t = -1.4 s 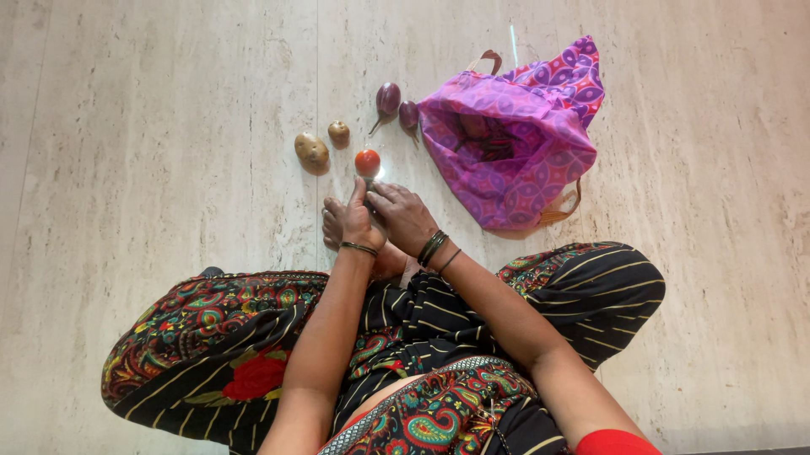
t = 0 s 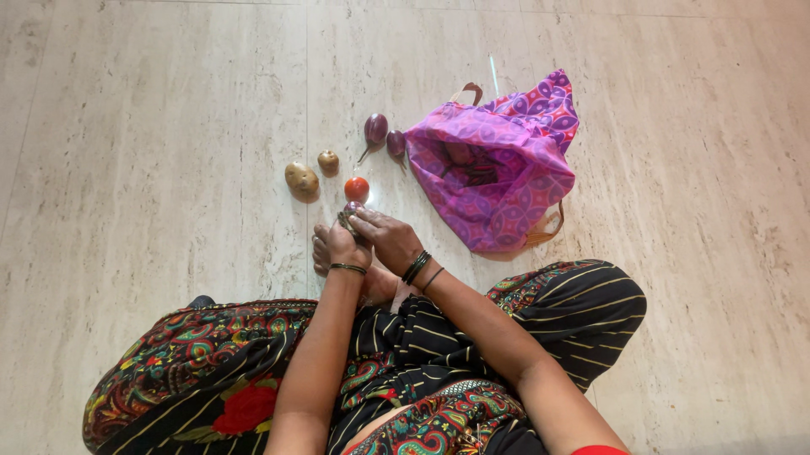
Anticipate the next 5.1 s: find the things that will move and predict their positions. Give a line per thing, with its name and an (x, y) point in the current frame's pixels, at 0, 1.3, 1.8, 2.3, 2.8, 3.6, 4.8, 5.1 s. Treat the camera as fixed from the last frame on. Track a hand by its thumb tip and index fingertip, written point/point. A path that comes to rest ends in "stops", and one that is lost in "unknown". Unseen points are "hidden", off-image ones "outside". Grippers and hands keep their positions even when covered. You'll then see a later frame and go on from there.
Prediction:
small purple eggplant: (352, 214) (367, 227) (359, 212) (356, 206) (357, 215) (365, 221) (373, 216) (357, 210)
small olive patterned cloth: (351, 226) (364, 212) (358, 222) (354, 215) (352, 209) (358, 204) (363, 202) (348, 213)
left hand: (342, 212)/(351, 207) (353, 208)/(365, 211) (342, 202)/(358, 208) (342, 200)/(359, 202) (343, 199)/(362, 199) (347, 199)/(364, 204) (338, 200)/(371, 204) (345, 204)/(358, 203)
right hand: (370, 229)/(352, 214) (382, 220)/(373, 208) (371, 226)/(364, 217) (367, 224)/(359, 211) (368, 221)/(358, 206) (380, 211)/(364, 198) (381, 212)/(368, 195) (369, 229)/(356, 214)

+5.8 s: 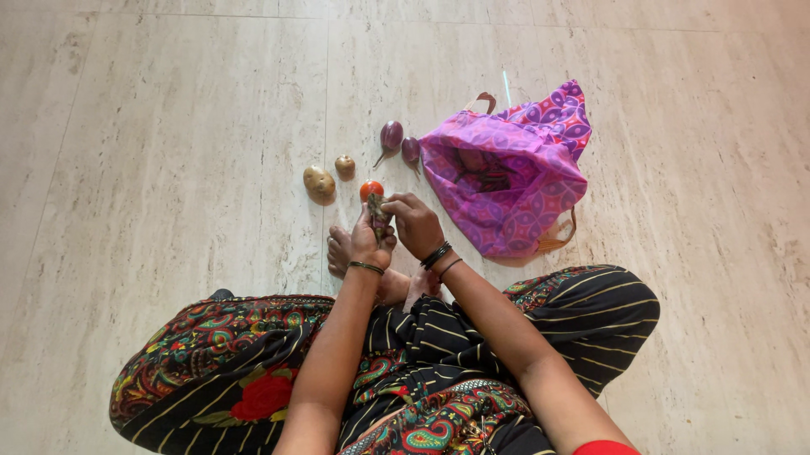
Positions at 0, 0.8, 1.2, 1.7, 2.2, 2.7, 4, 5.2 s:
small purple eggplant: (378, 222) (366, 213) (372, 213) (369, 213) (365, 212) (364, 210) (373, 218) (366, 211)
small olive patterned cloth: (375, 206) (373, 223) (388, 207) (385, 211) (383, 216) (379, 223) (375, 209) (362, 217)
right hand: (397, 214)/(385, 206) (390, 225)/(379, 218) (399, 210)/(389, 202) (397, 215)/(386, 205) (394, 217)/(385, 209) (393, 220)/(382, 212) (392, 216)/(385, 204) (381, 223)/(372, 214)

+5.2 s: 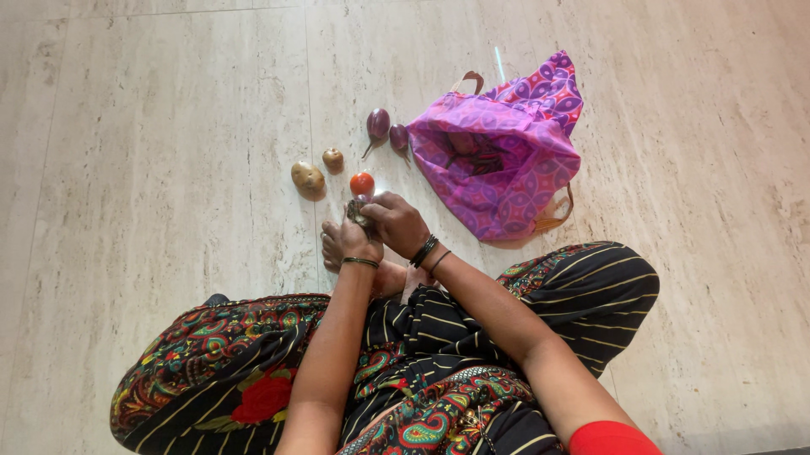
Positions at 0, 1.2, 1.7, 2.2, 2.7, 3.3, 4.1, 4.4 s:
small olive patterned cloth: (356, 212) (367, 214) (359, 212) (354, 213) (365, 196) (365, 205) (361, 211) (366, 198)
right hand: (376, 216)/(366, 209) (380, 212)/(373, 204) (376, 214)/(367, 207) (371, 216)/(365, 208) (383, 206)/(375, 194) (380, 209)/(370, 198) (375, 214)/(366, 205) (382, 205)/(374, 194)

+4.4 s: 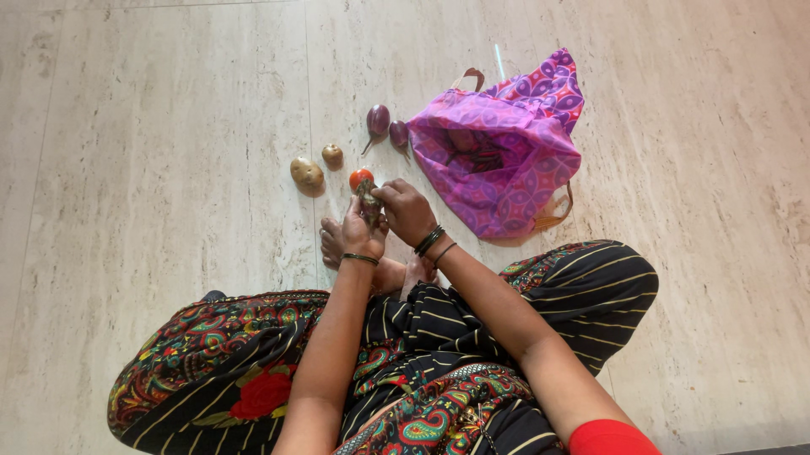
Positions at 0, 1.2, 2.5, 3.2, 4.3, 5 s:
right hand: (383, 203)/(375, 191) (376, 212)/(369, 200) (370, 214)/(363, 200) (382, 193)/(379, 184) (383, 195)/(382, 189) (379, 205)/(376, 196)

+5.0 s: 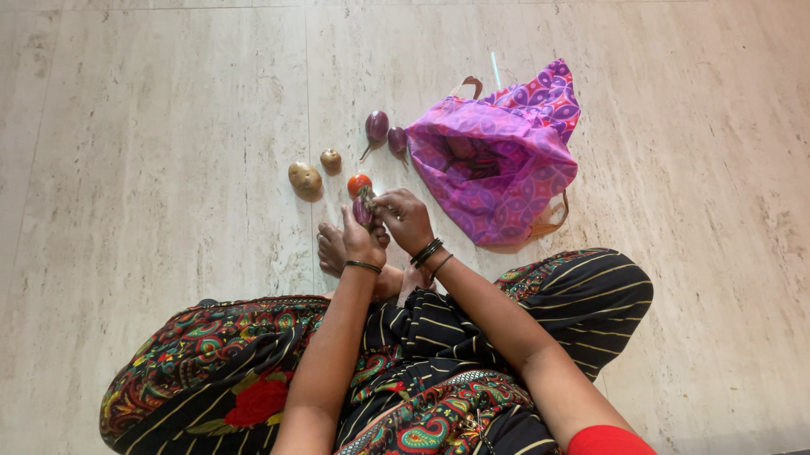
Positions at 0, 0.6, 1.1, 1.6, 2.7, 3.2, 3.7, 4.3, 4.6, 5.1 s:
small purple eggplant: (362, 211) (361, 214) (377, 217) (383, 211) (374, 196) (391, 201) (386, 205) (381, 202) (394, 199) (396, 203)
small olive patterned cloth: (368, 200) (362, 212) (371, 203) (382, 191) (381, 184) (384, 182) (377, 190) (380, 195) (398, 191) (393, 187)
left hand: (341, 204)/(364, 209) (346, 206)/(369, 210) (354, 204)/(375, 211) (369, 196)/(373, 202) (367, 196)/(365, 181) (385, 203)/(383, 183) (378, 204)/(376, 184) (378, 201)/(373, 183) (388, 203)/(386, 182) (384, 202)/(382, 181)
right hand: (378, 209)/(375, 200) (377, 221)/(371, 210) (383, 211)/(376, 201) (390, 197)/(385, 187) (395, 209)/(382, 181) (395, 192)/(389, 175) (393, 197)/(381, 179) (395, 199)/(386, 185) (406, 185)/(400, 174) (405, 183)/(394, 172)

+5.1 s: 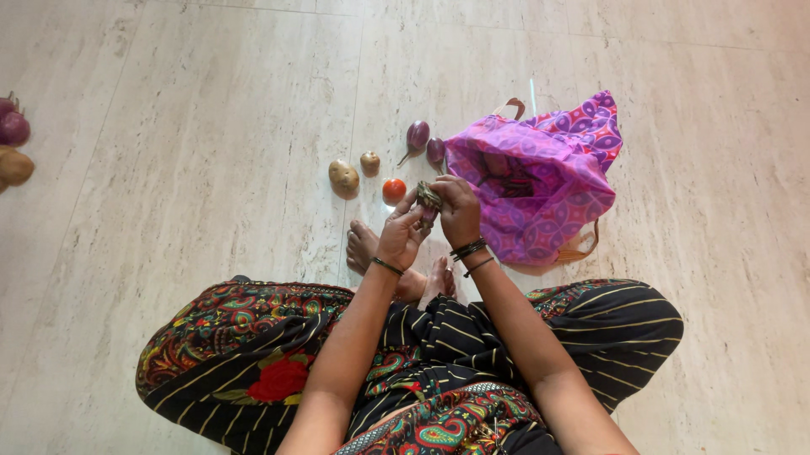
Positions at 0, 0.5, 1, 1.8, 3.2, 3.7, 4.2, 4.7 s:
small purple eggplant: (428, 212) (426, 207) (422, 211) (427, 207) (418, 192) (416, 194) (427, 199) (417, 198)
small olive patterned cloth: (429, 196) (420, 190) (418, 192) (425, 201) (420, 201) (412, 204) (424, 188) (410, 206)
right hand: (441, 193)/(432, 182) (431, 198)/(425, 180) (432, 204)/(424, 183) (439, 208)/(433, 196) (435, 202)/(421, 187) (429, 209)/(414, 192) (444, 198)/(430, 179) (429, 205)/(417, 195)

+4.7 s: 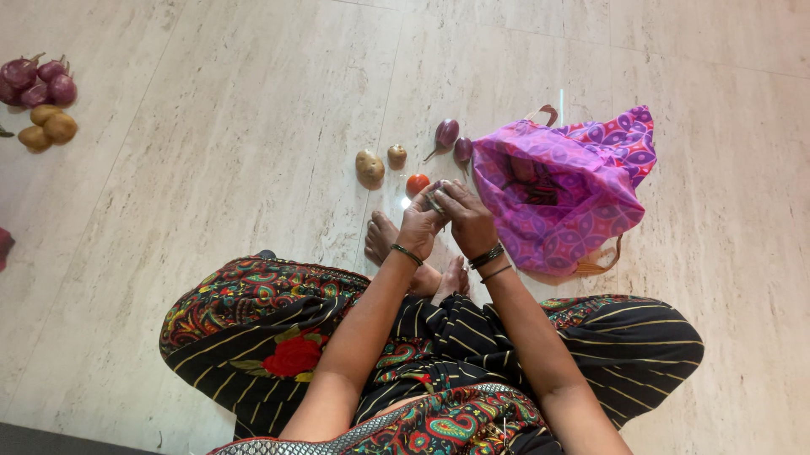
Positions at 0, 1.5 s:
small olive patterned cloth: (434, 202) (455, 181)
right hand: (453, 204)/(442, 192) (467, 197)/(457, 170)

